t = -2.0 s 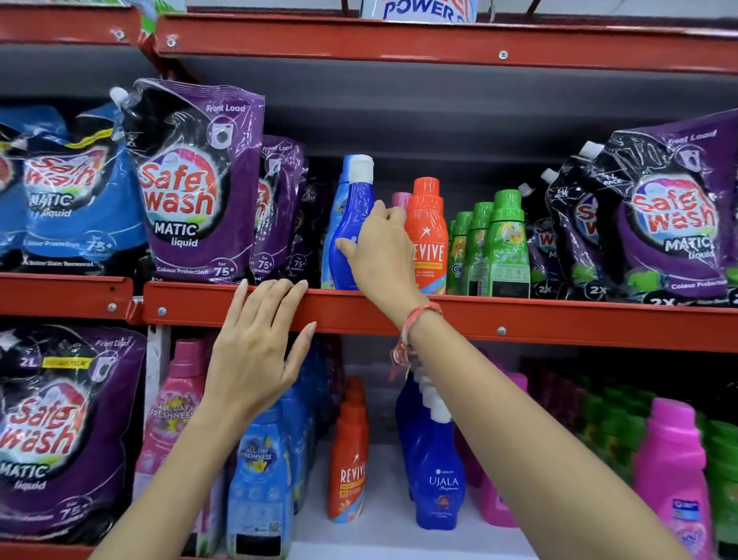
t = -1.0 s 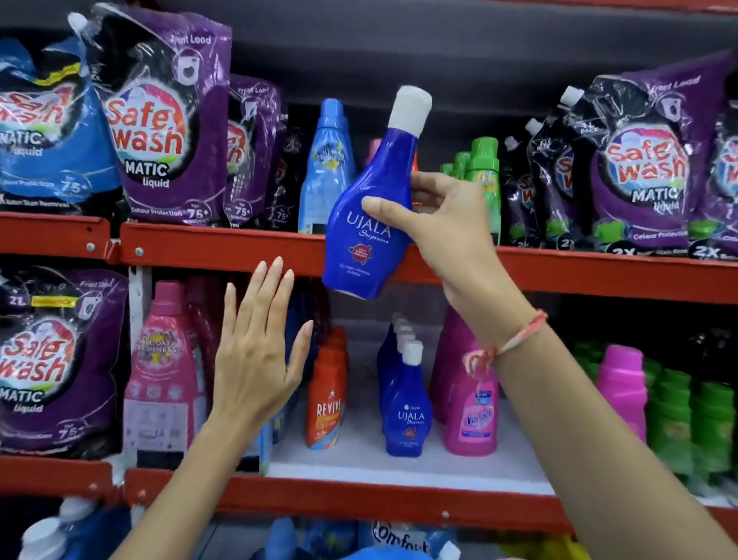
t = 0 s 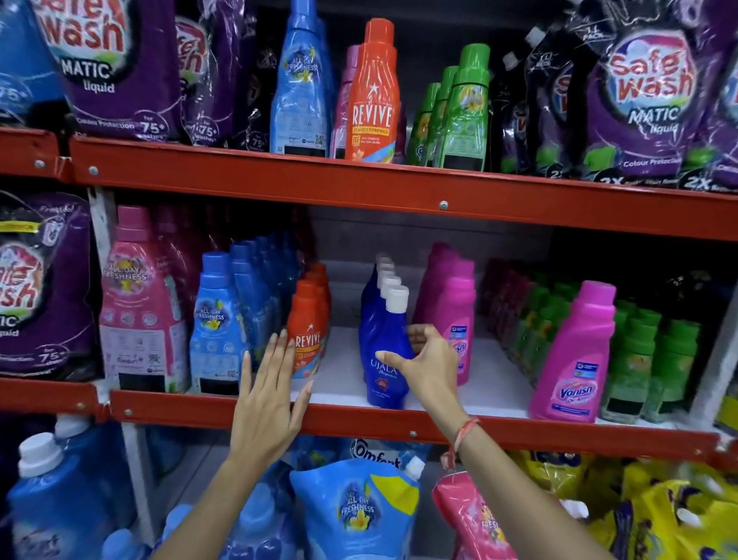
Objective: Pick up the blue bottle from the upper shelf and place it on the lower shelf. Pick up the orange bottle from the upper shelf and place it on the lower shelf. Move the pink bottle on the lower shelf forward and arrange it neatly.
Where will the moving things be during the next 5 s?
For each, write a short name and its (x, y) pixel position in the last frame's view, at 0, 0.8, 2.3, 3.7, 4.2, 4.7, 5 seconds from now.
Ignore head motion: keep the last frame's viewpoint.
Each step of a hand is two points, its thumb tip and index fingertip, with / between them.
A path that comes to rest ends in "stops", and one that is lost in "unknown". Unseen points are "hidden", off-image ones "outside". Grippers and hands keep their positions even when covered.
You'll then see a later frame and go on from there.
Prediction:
orange Revive bottle: (374, 97) (374, 97) (348, 256) (311, 353) stops
pink Vanish bottle: (579, 357) (579, 357) (579, 357) (579, 357) (582, 353) (570, 355) (508, 343)
left hand: (308, 380)/(290, 342) (312, 381)/(289, 340) (335, 408)/(288, 339) stops
right hand: (376, 353)/(405, 333) (403, 172)/(415, 160) (327, 278)/(356, 269) (358, 356)/(362, 356) (538, 373)/(591, 364) (531, 375)/(595, 377) (478, 365)/(532, 354)

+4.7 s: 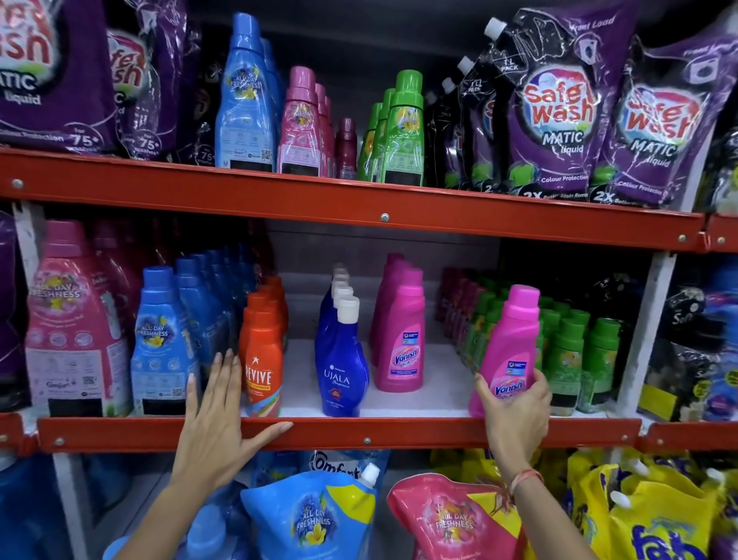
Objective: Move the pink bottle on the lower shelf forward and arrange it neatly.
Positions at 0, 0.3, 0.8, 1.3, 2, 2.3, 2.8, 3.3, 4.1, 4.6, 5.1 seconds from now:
orange Revive bottle: (263, 366) (263, 366) (263, 366) (263, 366) (264, 366) (249, 365) stops
pink Vanish bottle: (510, 354) (453, 346) (416, 348) stops
left hand: (287, 423)/(238, 360) (287, 422)/(237, 362) (286, 420)/(236, 360) (271, 401)/(231, 350) (215, 352)/(253, 355) (197, 354)/(243, 352) (194, 359)/(239, 360) (215, 362)/(246, 356) (306, 344)/(326, 361) (306, 349)/(330, 361) (386, 360)/(398, 374)
right hand: (477, 376)/(533, 374) (427, 369)/(477, 356) (394, 370)/(439, 355) (379, 327)/(385, 310) (292, 358)/(276, 378) (286, 355)/(268, 374) (280, 358)/(266, 377) (301, 370)/(284, 379) (373, 359)/(353, 377) (370, 355)/(355, 390) (445, 353)/(444, 357)

